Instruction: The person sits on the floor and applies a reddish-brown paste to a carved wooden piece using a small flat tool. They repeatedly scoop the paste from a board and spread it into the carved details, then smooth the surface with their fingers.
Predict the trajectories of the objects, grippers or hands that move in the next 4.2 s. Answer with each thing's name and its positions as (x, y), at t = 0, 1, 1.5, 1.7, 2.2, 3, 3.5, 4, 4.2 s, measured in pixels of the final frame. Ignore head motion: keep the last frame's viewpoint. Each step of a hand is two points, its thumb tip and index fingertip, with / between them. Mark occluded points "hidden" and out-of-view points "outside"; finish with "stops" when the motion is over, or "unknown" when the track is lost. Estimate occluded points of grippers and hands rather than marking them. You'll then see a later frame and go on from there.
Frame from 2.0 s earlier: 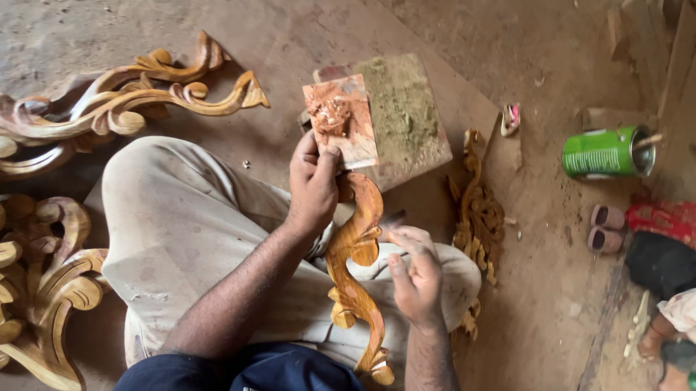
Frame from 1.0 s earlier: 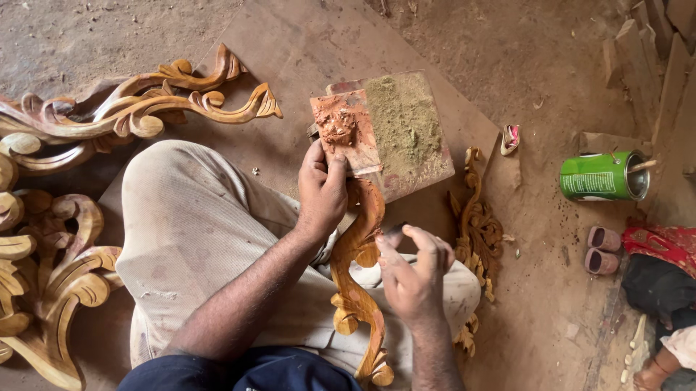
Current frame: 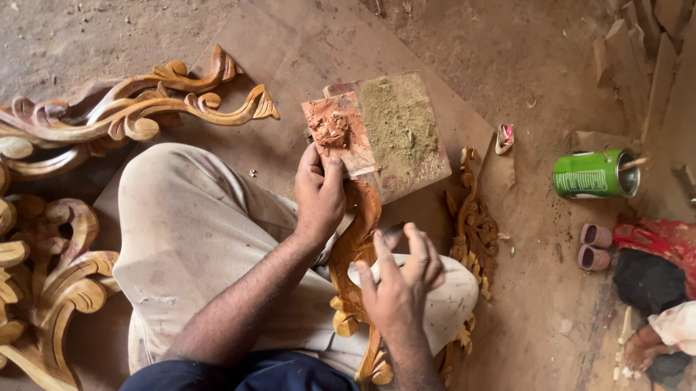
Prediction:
right hand: (358, 262)/(379, 235) (343, 273)/(376, 239) (334, 285)/(359, 254) (380, 273)/(395, 249) (377, 270)/(385, 248) (374, 276)/(383, 246) (377, 286)/(389, 252) (380, 294)/(389, 258) (376, 291)/(385, 257)

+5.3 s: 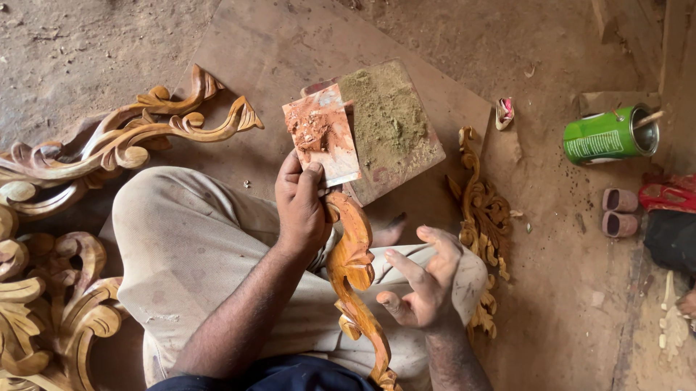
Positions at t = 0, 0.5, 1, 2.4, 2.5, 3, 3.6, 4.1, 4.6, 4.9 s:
right hand: (382, 296)/(392, 249) (381, 301)/(382, 246) (414, 302)/(384, 267) (361, 287)/(380, 265) (367, 292)/(384, 270) (363, 284)/(392, 255) (369, 163)/(338, 132) (406, 266)/(398, 253) (389, 274)/(380, 258) (388, 276)/(379, 259)

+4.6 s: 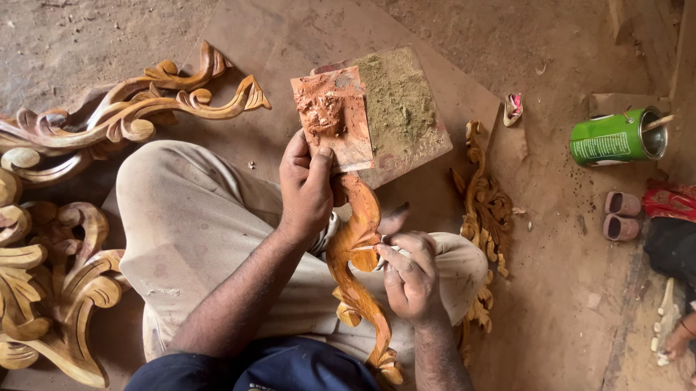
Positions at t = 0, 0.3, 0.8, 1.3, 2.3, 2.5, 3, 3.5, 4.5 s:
small flat board with reddish-brown paste: (333, 119) (327, 119) (327, 120) (327, 120) (325, 118) (326, 120) (329, 120) (326, 120) (317, 117)
left hand: (325, 147)/(330, 125) (321, 144)/(326, 123) (321, 146)/(325, 125) (321, 146)/(325, 125) (318, 146)/(324, 127) (319, 146)/(325, 127) (323, 147)/(329, 130) (320, 147)/(323, 125) (311, 140)/(317, 126)
right hand: (391, 263)/(383, 247) (391, 264)/(383, 247) (388, 275)/(369, 264) (394, 268)/(379, 255) (393, 265)/(380, 257) (396, 257)/(383, 246) (398, 255)/(386, 240) (398, 263)/(384, 246) (387, 275)/(387, 259)

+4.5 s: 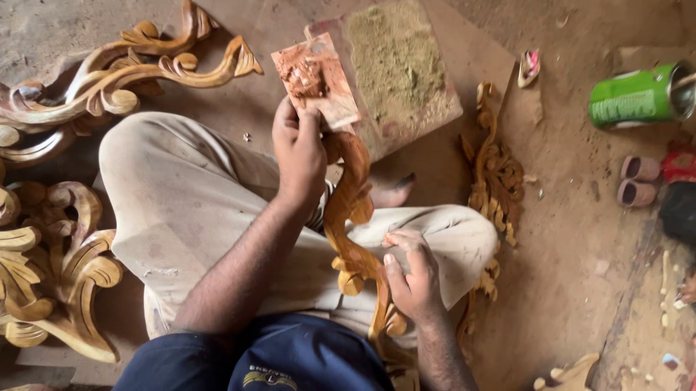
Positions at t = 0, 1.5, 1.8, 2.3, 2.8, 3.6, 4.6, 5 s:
small flat board with reddish-brown paste: (316, 83) (314, 72) (325, 89) (308, 89) (297, 92) hidden (381, 114) (367, 104)
long curved carved wooden scroll piece: (344, 244) (346, 240) (347, 244) (358, 247) (347, 242) (350, 189) (421, 207) (413, 199)
left hand: (311, 109)/(317, 94) (309, 105)/(315, 89) (317, 113)/(325, 100) (296, 106)/(302, 99) (280, 102)/(295, 97) (199, 46)/(217, 48) (366, 131)/(375, 123) (356, 119)/(365, 110)
right hand: (391, 254)/(391, 238) (336, 137)/(345, 133) (402, 188)/(392, 187) (438, 281)/(462, 255) (415, 386)/(430, 377) (437, 323)/(517, 325) (430, 252)/(453, 227) (425, 257)/(430, 244)

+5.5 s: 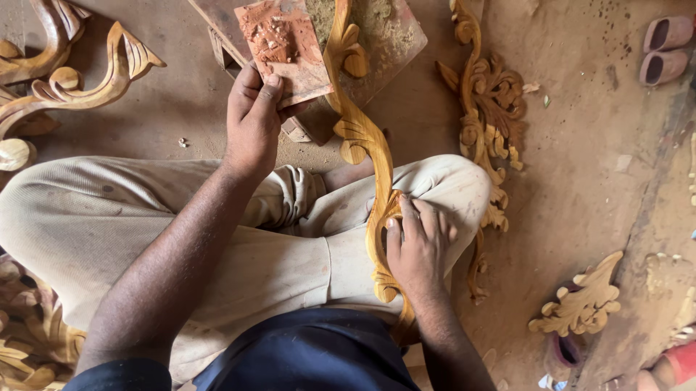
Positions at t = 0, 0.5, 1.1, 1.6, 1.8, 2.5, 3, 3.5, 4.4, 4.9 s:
long curved carved wooden scroll piece: (378, 152) (378, 151) (377, 150) (375, 148) (375, 147) (375, 145) (373, 146) (366, 143) (370, 138) (370, 138)
right hand: (391, 223)/(404, 199) (392, 226)/(401, 202) (387, 227)/(403, 205) (386, 224)/(396, 204) (386, 226)/(394, 209) (386, 224)/(414, 187) (385, 224)/(396, 192) (387, 230)/(395, 192) (395, 223)/(401, 191) (393, 229)/(401, 194)

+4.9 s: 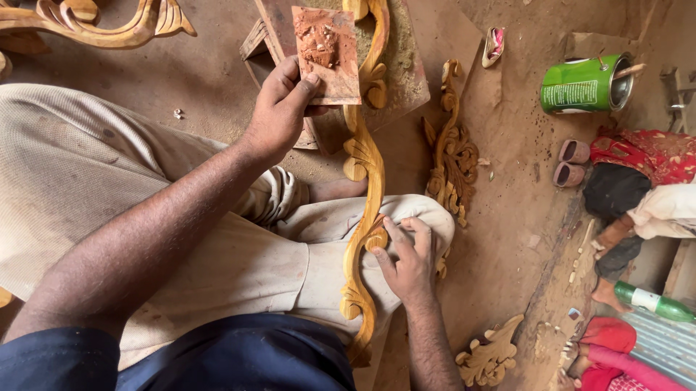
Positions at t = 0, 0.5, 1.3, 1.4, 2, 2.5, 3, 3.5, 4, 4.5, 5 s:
small flat board with reddish-brown paste: (326, 55) (327, 57) (327, 95) (325, 94) (322, 83) (324, 84) (312, 71) (297, 67) (320, 48) (325, 64) (271, 193)
long curved carved wooden scroll piece: (372, 163) (372, 166) (374, 180) (374, 178) (369, 172) (371, 172) (374, 179) (368, 181) (395, 166) (333, 137) outside
left hand: (314, 74)/(324, 67) (314, 75)/(324, 66) (307, 73)/(321, 81) (305, 73)/(320, 79) (298, 67)/(309, 78) (300, 65)/(308, 80) (294, 63)/(302, 63) (284, 60)/(290, 51) (294, 48)/(301, 61) (288, 121)/(292, 97) (225, 260)/(241, 205)
right hand: (371, 250)/(387, 220) (373, 248)/(388, 219) (369, 299)/(378, 277) (353, 303)/(364, 277) (325, 292)/(354, 259) (329, 296)/(341, 270) (354, 308)/(378, 288) (373, 348)/(399, 322) (403, 347)/(428, 321) (386, 248)/(438, 210) outside

